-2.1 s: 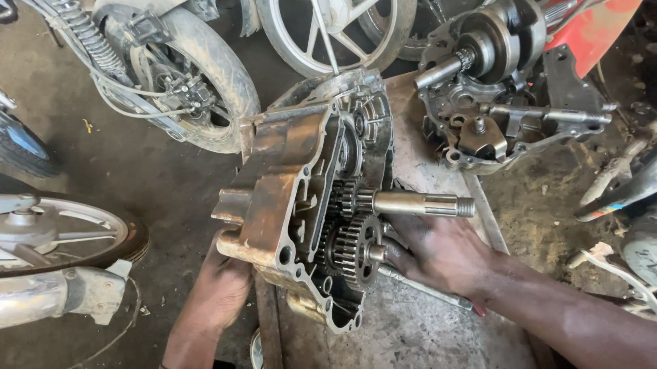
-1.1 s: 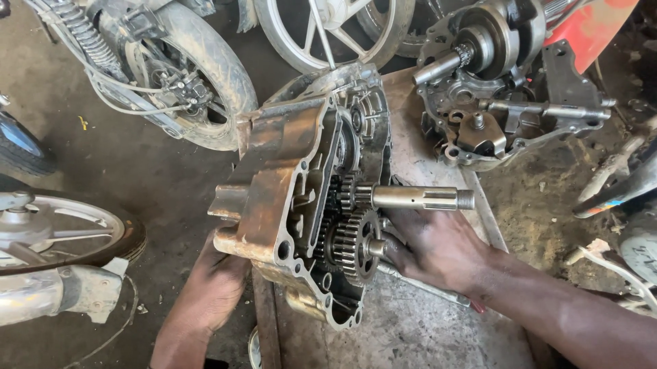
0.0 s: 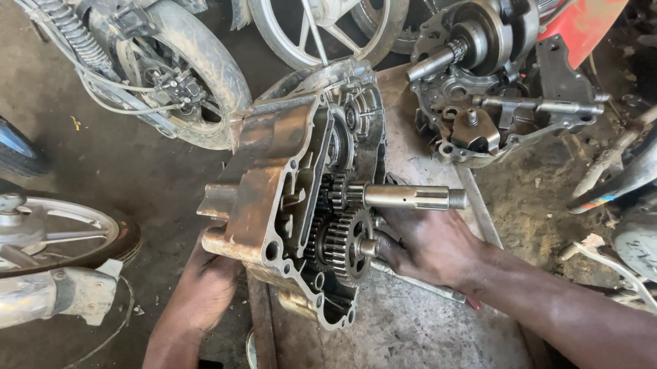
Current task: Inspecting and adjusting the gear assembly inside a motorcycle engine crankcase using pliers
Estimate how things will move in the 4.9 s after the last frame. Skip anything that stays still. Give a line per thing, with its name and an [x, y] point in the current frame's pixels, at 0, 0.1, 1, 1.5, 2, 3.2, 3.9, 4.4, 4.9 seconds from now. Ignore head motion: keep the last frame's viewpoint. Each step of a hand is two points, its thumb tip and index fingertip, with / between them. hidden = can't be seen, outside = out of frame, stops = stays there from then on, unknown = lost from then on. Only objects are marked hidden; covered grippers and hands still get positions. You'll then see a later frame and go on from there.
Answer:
engine crankcase half with gear assembly: [302, 199] [303, 200] [297, 198] [297, 197] [300, 197] [264, 180] [260, 174] [257, 178] [256, 182]
left hand: [248, 240]/[248, 240] [245, 241]/[251, 240] [226, 221]/[245, 215] [206, 215]/[236, 203] [187, 216]/[226, 196] [121, 175]/[202, 119] [120, 184]/[197, 127] [122, 187]/[195, 130] [122, 193]/[193, 136]
right hand: [394, 239]/[386, 214] [383, 241]/[383, 214] [381, 248]/[391, 231] [384, 244]/[383, 216] [377, 241]/[382, 219] [326, 194]/[318, 151] [347, 178]/[312, 136] [306, 179]/[312, 135] [306, 190]/[306, 138]

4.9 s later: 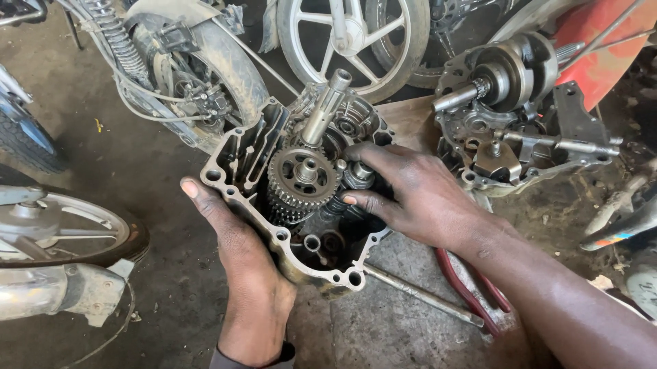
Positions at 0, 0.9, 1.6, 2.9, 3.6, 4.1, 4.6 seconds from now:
red-handled pliers: [459, 273] [459, 273] [459, 273] [459, 273] [459, 273] [464, 242] [475, 191]
left hand: [189, 191]/[244, 145] [189, 189]/[245, 158] [176, 192]/[241, 149] [185, 190]/[243, 162] [187, 190]/[245, 163] [179, 190]/[244, 155] [179, 191]/[240, 148]
right hand: [344, 204]/[346, 156] [420, 188]/[398, 159] [403, 250]/[406, 244] [411, 240]/[413, 239] [427, 254]/[436, 222] [430, 250]/[436, 186] [436, 196]/[443, 198]

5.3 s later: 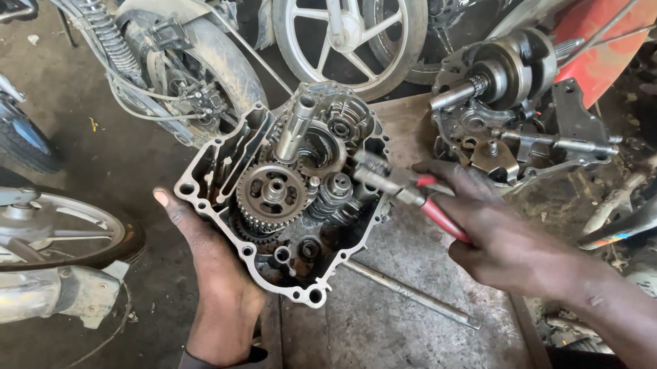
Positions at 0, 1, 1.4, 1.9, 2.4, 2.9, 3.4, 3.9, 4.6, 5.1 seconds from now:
engine crankcase half with gear assembly: [284, 195] [285, 196] [284, 195] [294, 197] [290, 196] [288, 194] [300, 198] [306, 201] [309, 201] [314, 202]
red-handled pliers: [416, 195] [391, 211] [390, 209] [387, 229] [381, 230] [422, 209] [415, 250] [408, 289] stops
left hand: [158, 197]/[233, 142] [157, 196]/[225, 150] [158, 196]/[232, 142] [168, 198]/[233, 148] [165, 200]/[230, 147] [160, 197]/[230, 139] [172, 201]/[231, 158] [189, 205]/[248, 163] [199, 212]/[260, 170] [260, 246]/[250, 218]
right hand: [455, 253]/[407, 202] [434, 273]/[401, 213] [428, 255]/[380, 165] [400, 290]/[384, 186] [390, 293]/[383, 182] [437, 256]/[428, 167] [431, 254]/[413, 184] [356, 235]/[354, 184] [374, 229]/[373, 185] [376, 230]/[371, 184]

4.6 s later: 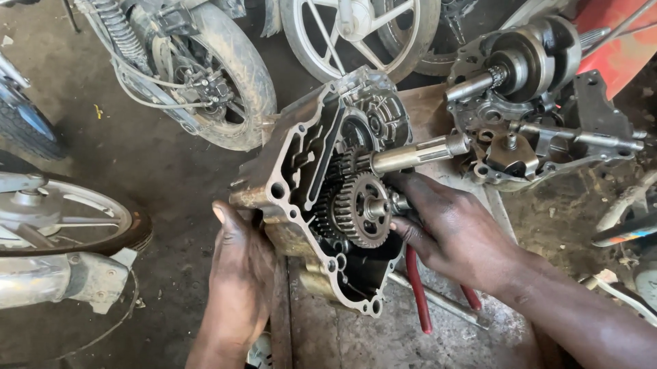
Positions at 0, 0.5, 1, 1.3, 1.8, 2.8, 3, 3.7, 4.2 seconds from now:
left hand: [222, 205]/[279, 163] [275, 239]/[266, 211] [285, 226]/[288, 223] [283, 218]/[280, 211] [283, 227]/[279, 220] [281, 232]/[271, 229] [280, 233]/[275, 223] [289, 217]/[298, 201] [287, 212]/[297, 198]

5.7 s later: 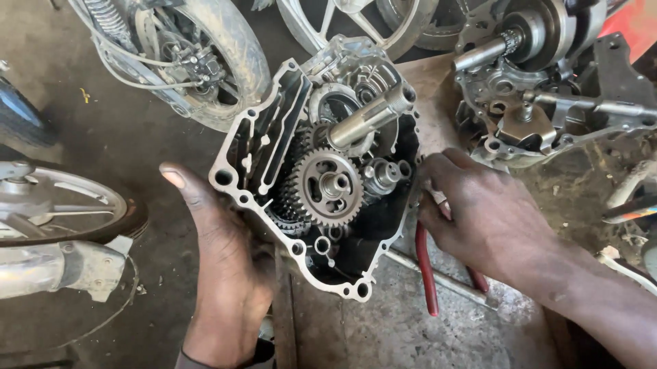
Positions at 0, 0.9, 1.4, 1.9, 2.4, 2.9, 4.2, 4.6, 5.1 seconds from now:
engine crankcase half with gear assembly: [318, 172] [308, 170] [304, 169] [308, 170] [304, 172] [303, 174] [307, 178] [304, 177] [309, 174]
red-handled pliers: [436, 234] [490, 183] [491, 138] [458, 170] [423, 166] [413, 168] [410, 172] [403, 200] [410, 183]
left hand: [159, 174]/[251, 125] [148, 167]/[241, 119] [155, 162]/[248, 121] [156, 159]/[245, 118] [158, 160]/[245, 114] [156, 157]/[243, 118] [165, 157]/[244, 117] [162, 158]/[240, 115] [170, 162]/[248, 115]
right hand: [422, 202]/[422, 181] [486, 170]/[472, 160] [462, 190]/[461, 171] [469, 234]/[439, 205] [496, 205]/[424, 168] [458, 204]/[427, 159] [435, 200]/[386, 139] [447, 246]/[398, 156] [450, 228]/[396, 150]

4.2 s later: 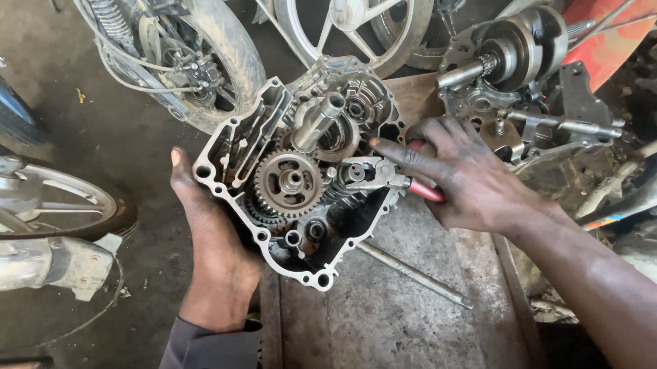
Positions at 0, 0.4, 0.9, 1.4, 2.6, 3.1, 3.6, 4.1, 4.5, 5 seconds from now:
red-handled pliers: [395, 176] [389, 202] [395, 187] [394, 179] [392, 188] [393, 177] [392, 181] [391, 184] [391, 190] [387, 196]
right hand: [418, 204]/[374, 146] [428, 247]/[385, 161] [431, 230]/[383, 156] [443, 214]/[384, 150] [412, 227]/[403, 142] [412, 201]/[405, 138] [406, 214]/[394, 136] [401, 213]/[387, 135] [397, 211]/[389, 141] [406, 237]/[391, 150]

